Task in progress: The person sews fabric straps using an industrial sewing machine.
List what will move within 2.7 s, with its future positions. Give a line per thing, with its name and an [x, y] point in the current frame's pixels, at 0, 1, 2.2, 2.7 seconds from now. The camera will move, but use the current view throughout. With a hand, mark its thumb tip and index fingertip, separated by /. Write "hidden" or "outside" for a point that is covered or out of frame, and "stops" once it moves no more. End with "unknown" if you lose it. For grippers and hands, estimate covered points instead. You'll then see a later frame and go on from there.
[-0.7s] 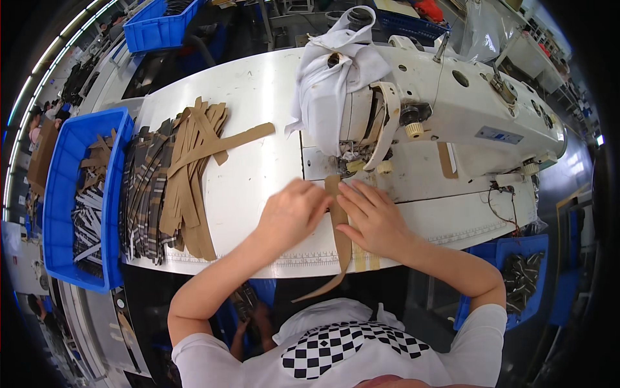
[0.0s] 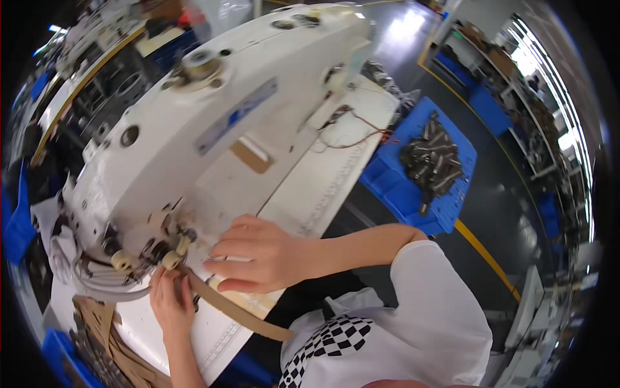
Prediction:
dark olive zipper: hidden [450, 146] [258, 270] [237, 291]
tan fabric strip: [231, 309] [230, 294] [230, 294] [222, 291]
left hand: [180, 279]/[175, 269] [186, 267]/[184, 264] [280, 312]/[266, 302] [207, 286]/[201, 283]
right hand: [227, 289]/[216, 270] [467, 145]/[463, 141] [250, 223]/[223, 218] [224, 260]/[204, 258]

